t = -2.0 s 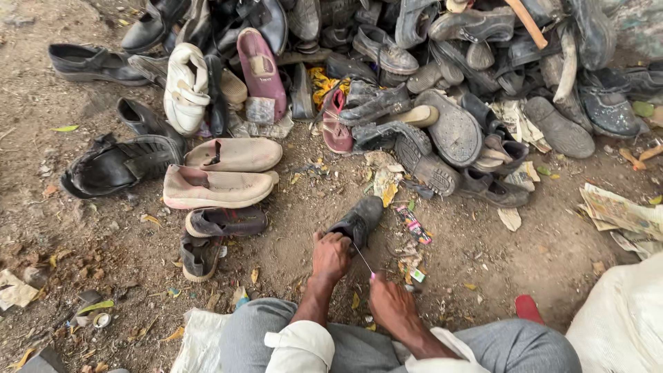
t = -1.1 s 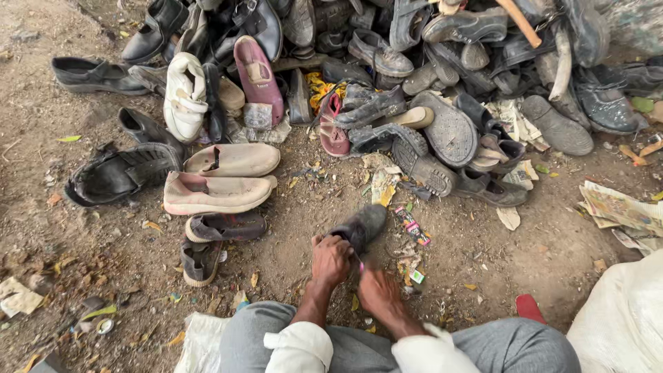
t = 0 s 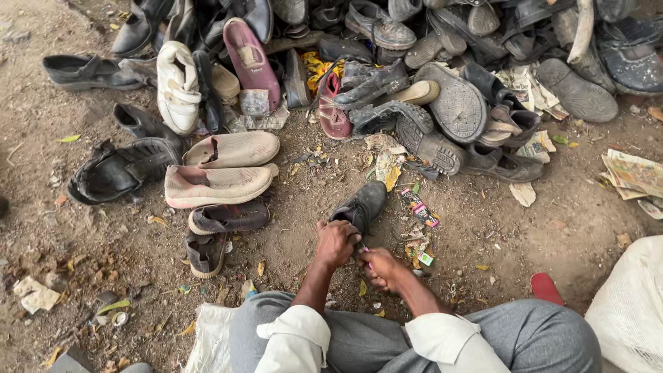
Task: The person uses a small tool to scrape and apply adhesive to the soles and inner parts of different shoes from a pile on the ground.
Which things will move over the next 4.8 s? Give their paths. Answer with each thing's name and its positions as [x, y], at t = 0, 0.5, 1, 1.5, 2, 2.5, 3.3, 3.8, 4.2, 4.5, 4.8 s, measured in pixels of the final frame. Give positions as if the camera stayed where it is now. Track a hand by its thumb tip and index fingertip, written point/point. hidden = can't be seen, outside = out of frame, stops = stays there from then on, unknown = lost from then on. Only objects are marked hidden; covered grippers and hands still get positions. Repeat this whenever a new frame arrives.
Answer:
small black lace-up shoe and its sole: [359, 209] [360, 207] [357, 208] [351, 205] [351, 199] [343, 198] [340, 196] [335, 198] [338, 204] [328, 228] [328, 227]
left hand: [358, 236]/[355, 238] [361, 231]/[361, 233] [366, 236]/[362, 236] [375, 241]/[370, 237] [376, 226]/[373, 223] [376, 221]/[374, 221] [374, 219]/[373, 219] [371, 212]/[370, 219] [352, 234]/[351, 234] [367, 238]/[367, 231] [366, 227]/[366, 227]
right hand: [362, 252]/[360, 265] [359, 254]/[359, 270] [356, 269]/[351, 279] [371, 255]/[365, 263] [371, 270]/[370, 281] [367, 268]/[363, 273] [361, 252]/[360, 264] [356, 254]/[352, 255] [368, 255]/[366, 265] [376, 251]/[376, 260] [375, 262]/[378, 270]

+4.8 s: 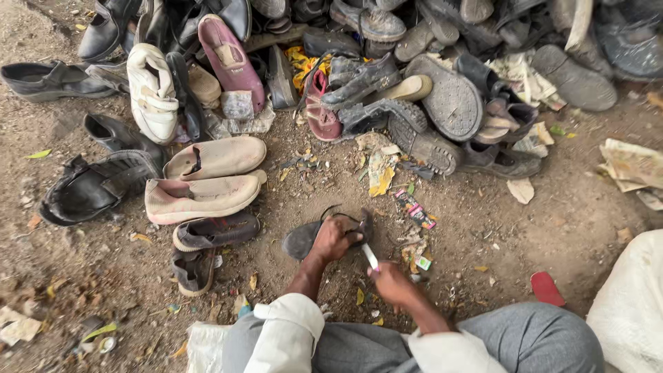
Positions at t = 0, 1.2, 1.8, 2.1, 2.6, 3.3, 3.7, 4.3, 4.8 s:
small knife with pink handle: [371, 258] [357, 267] [358, 259] [364, 258] [362, 246] [362, 263] [361, 269] [358, 295] [363, 271]
small black lace-up shoe and its sole: [321, 236] [326, 237] [333, 238] [348, 233] [346, 228] [346, 229] [346, 227] [342, 234] [342, 233]
left hand: [360, 234]/[360, 234] [360, 227]/[360, 224] [360, 221]/[361, 218] [364, 251]/[356, 228] [360, 238]/[352, 235] [356, 233]/[348, 231] [355, 228]/[347, 227] [351, 229]/[343, 228] [349, 225]/[340, 225]
right hand: [371, 270]/[375, 277] [356, 279]/[354, 290] [355, 258]/[354, 265] [361, 264]/[363, 264] [362, 253]/[364, 252] [363, 276]/[363, 276] [361, 279]/[357, 282] [362, 308]/[361, 312] [365, 278]/[366, 285]

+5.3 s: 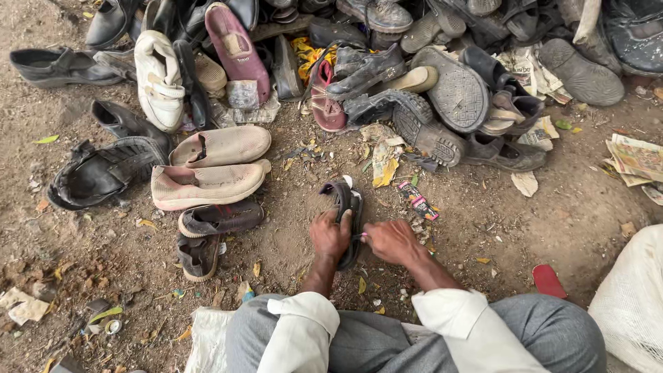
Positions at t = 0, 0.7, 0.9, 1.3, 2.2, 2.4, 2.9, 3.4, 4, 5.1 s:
small knife with pink handle: [362, 236] [364, 234] [369, 251] [368, 242] [371, 256] [371, 256] [367, 267] [367, 261] [363, 255] [361, 269]
left hand: [347, 212]/[342, 211] [343, 207]/[342, 212] [344, 208]/[342, 212] [351, 211]/[342, 210] [345, 206]/[342, 212] [348, 207]/[342, 209] [350, 210]/[344, 215] [346, 205]/[342, 216] [362, 215]/[353, 209] [360, 216]/[350, 212]
right hand: [366, 236]/[377, 239] [369, 241]/[379, 246] [374, 261]/[382, 269] [374, 243]/[385, 246] [377, 267]/[386, 278] [376, 266]/[383, 281] [370, 271]/[377, 287] [368, 272]/[370, 286] [363, 263]/[369, 278] [356, 271]/[359, 283]

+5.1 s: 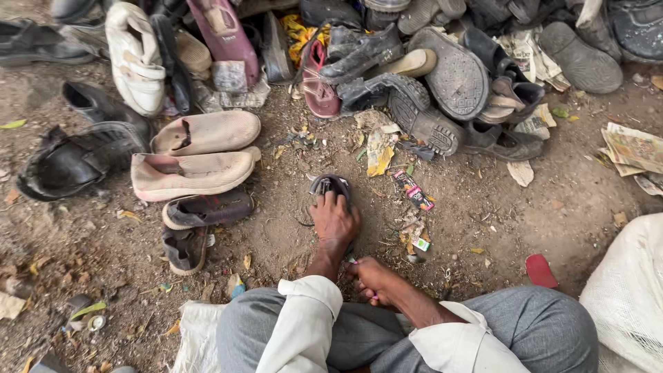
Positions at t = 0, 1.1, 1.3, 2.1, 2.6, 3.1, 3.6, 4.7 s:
small knife with pink handle: [352, 261] [352, 241] [352, 245] [348, 259] [354, 228] [351, 225] [348, 233] [346, 238]
small black lace-up shoe and its sole: [333, 209] [304, 233] [300, 229] [305, 225] [305, 238] [305, 237] [309, 232] [313, 237]
left hand: [352, 208]/[342, 204] [341, 231]/[325, 209] [345, 236]/[339, 222] [340, 223]/[334, 215] [328, 201]/[317, 206] [342, 208]/[330, 210] [340, 201]/[331, 200] [349, 205]/[330, 198]
right hand: [347, 262]/[351, 275] [351, 253]/[357, 257] [350, 251]/[355, 256] [345, 268]/[350, 275] [359, 238]/[362, 243] [351, 232]/[357, 242] [348, 240]/[356, 248] [346, 243]/[350, 255]

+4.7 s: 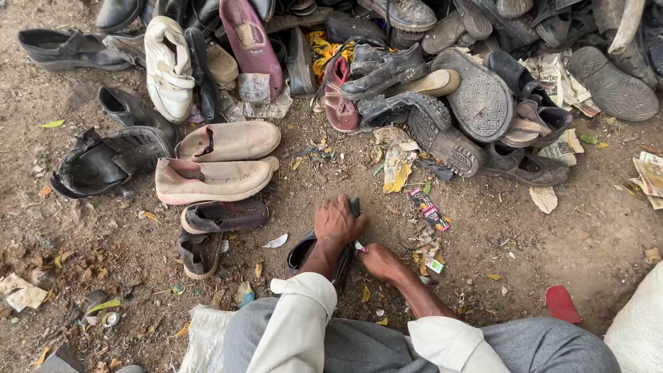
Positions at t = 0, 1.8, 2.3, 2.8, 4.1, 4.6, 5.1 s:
small knife with pink handle: [359, 247] [344, 252] [369, 229] [359, 247] [375, 253] [378, 237] [347, 251]
small black lace-up shoe and its sole: [326, 243] [332, 232] [332, 232] [337, 223] [341, 247] [330, 220] [220, 168]
left hand: [363, 214]/[345, 206] [163, 245]/[149, 246] [266, 218]/[262, 218] [350, 230]/[324, 205] [235, 286]/[205, 272] [335, 250]/[310, 235] [219, 123]/[218, 111]
right hand: [359, 252]/[362, 264] [351, 271]/[356, 273] [377, 246]/[377, 242] [362, 254]/[363, 259] [393, 263]/[395, 264] [393, 253]/[395, 255] [378, 269]/[374, 267]

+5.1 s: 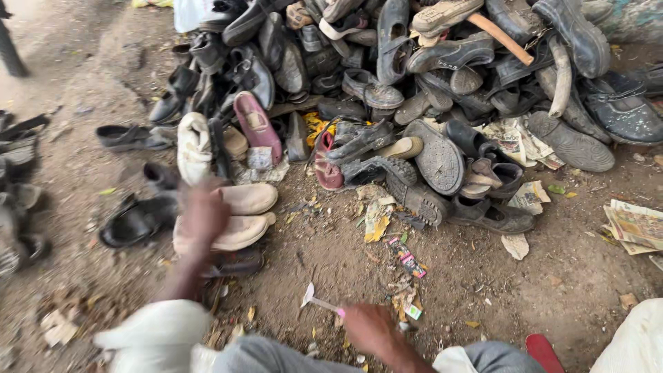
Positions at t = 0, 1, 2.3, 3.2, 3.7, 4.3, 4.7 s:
small knife with pink handle: [327, 306] [332, 319] [376, 286] [340, 292] [333, 291] [340, 290] [346, 302]
small black lace-up shoe and its sole: [225, 232] [78, 158] stops
dusty dark grey shoe: [360, 143] [361, 160] [328, 287] [346, 272] [348, 273] [348, 266] [356, 276]
dusty black shoe with chunky treaded sole: [378, 171] [389, 180] [385, 234] stops
left hand: [221, 195]/[222, 187] [345, 180]/[342, 155] [329, 262]/[338, 250] [327, 297]/[316, 284] [328, 294]/[323, 290] [322, 279]/[322, 274] [328, 292]/[328, 292]
right hand: [355, 323]/[353, 322] [352, 330]/[354, 329] [398, 306]/[394, 307] [360, 306]/[362, 309] [352, 312]/[354, 300] [360, 316]/[361, 310] [361, 326]/[362, 324]

